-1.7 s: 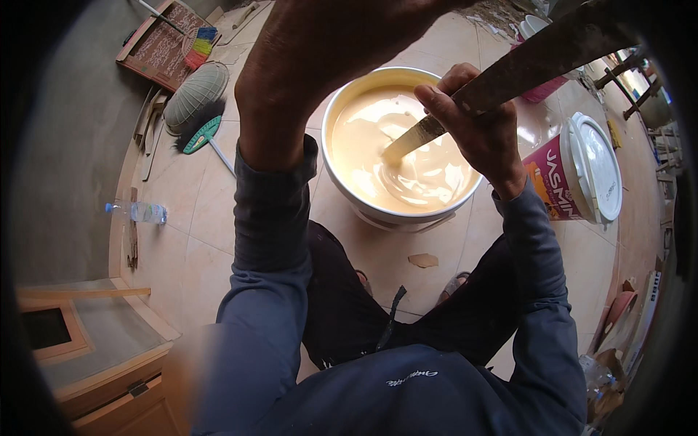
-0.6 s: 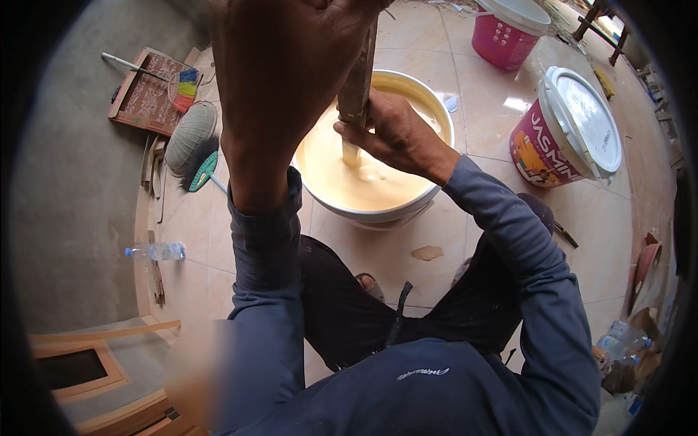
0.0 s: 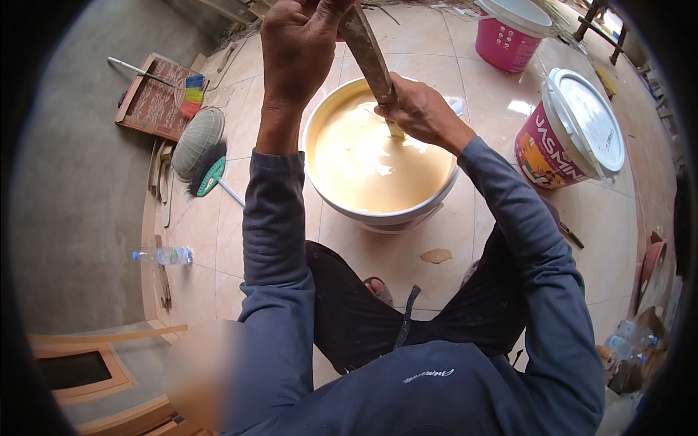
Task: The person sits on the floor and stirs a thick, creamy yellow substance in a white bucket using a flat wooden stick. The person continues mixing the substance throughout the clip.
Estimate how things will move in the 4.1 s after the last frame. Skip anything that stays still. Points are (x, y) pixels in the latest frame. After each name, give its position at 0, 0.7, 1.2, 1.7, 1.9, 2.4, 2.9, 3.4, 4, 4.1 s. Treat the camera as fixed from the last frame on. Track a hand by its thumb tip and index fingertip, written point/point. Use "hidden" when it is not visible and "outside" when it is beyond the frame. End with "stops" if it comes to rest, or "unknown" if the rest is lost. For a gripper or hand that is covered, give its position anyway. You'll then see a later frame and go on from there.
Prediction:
flat wooden stirring stick: (382, 89) (350, 92) (365, 103) (321, 114) (351, 85) (357, 109) (341, 90) (365, 109) (340, 73) (354, 70)
right hand: (379, 109)/(383, 95) (345, 118)/(344, 92) (366, 125)/(372, 113) (328, 144)/(331, 118) (348, 105)/(348, 87) (356, 131)/(362, 117) (334, 116)/(342, 93) (355, 137)/(356, 114) (333, 111)/(346, 88) (347, 103)/(361, 84)

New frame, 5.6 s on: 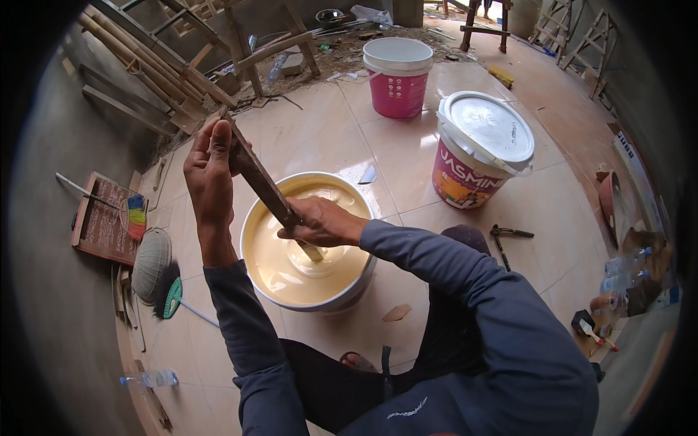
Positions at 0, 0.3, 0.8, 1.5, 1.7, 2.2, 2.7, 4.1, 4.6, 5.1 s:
flat wooden stirring stick: (284, 214) (260, 226) (291, 191) (266, 204) (286, 185) (290, 193) (320, 152) (317, 170) (347, 137) (317, 171)
left hand: (224, 120)/(232, 117) (198, 82)/(177, 72) (245, 101)/(261, 97) (228, 125)/(200, 82) (236, 116)/(241, 110) (212, 113)/(226, 101) (92, 190)/(104, 174) (92, 216)/(106, 204) (89, 227)/(101, 212) (96, 220)/(109, 209)
right hand: (285, 235)/(284, 214) (263, 249)/(262, 220) (289, 208)/(296, 192) (265, 225)/(264, 198) (284, 203)/(290, 184) (284, 219)/(284, 200) (308, 173)/(315, 162) (312, 195)/(316, 178) (326, 146)/(334, 144) (313, 188)/(316, 173)

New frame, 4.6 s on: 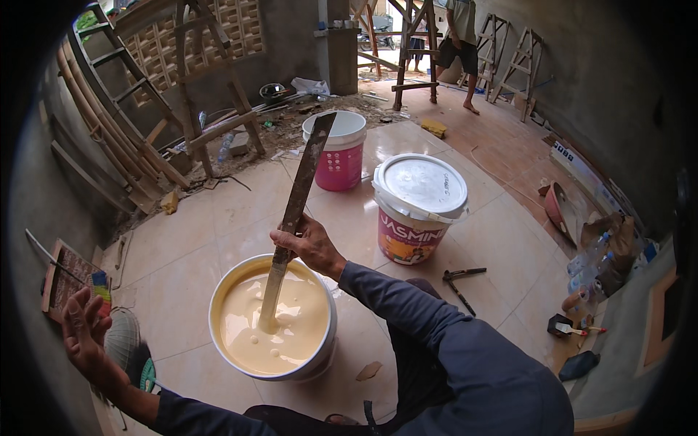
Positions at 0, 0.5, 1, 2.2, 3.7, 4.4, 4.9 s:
flat wooden stirring stick: (290, 223) (268, 257) (283, 236) (289, 241) (277, 250) (280, 233) (266, 279)
left hand: (70, 303)/(79, 291) (76, 297)/(86, 288) (76, 301)/(86, 294) (83, 294)/(89, 290) (94, 299)/(104, 303) (104, 295)/(114, 300) (242, 225)/(242, 204)
right hand: (273, 234)/(280, 231) (267, 273)/(268, 258) (270, 254)/(275, 248) (286, 224)/(288, 216) (270, 271)/(273, 258) (265, 247)/(271, 230) (267, 295)/(265, 280)

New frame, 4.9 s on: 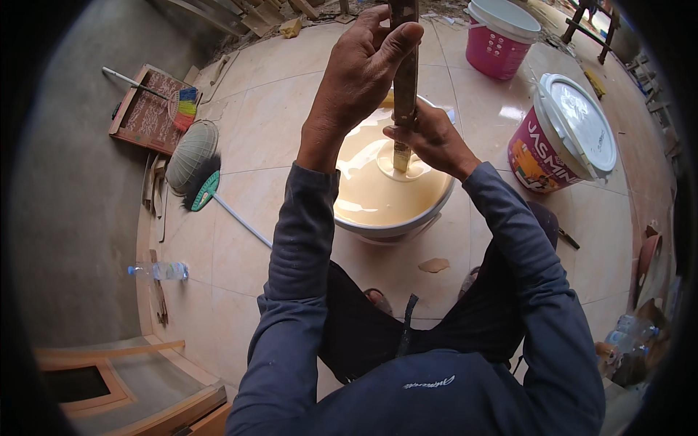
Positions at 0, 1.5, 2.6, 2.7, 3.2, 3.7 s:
flat wooden stirring stick: (405, 109) (309, 83) (321, 75) (331, 67) (356, 106) (302, 82)
left hand: (416, 24)/(415, 11) outside unknown
right hand: (389, 131)/(394, 115) (310, 120)/(314, 91) (312, 105)/(314, 85) (320, 90)/(327, 76) (351, 124)/(359, 113) (297, 107)/(297, 81)

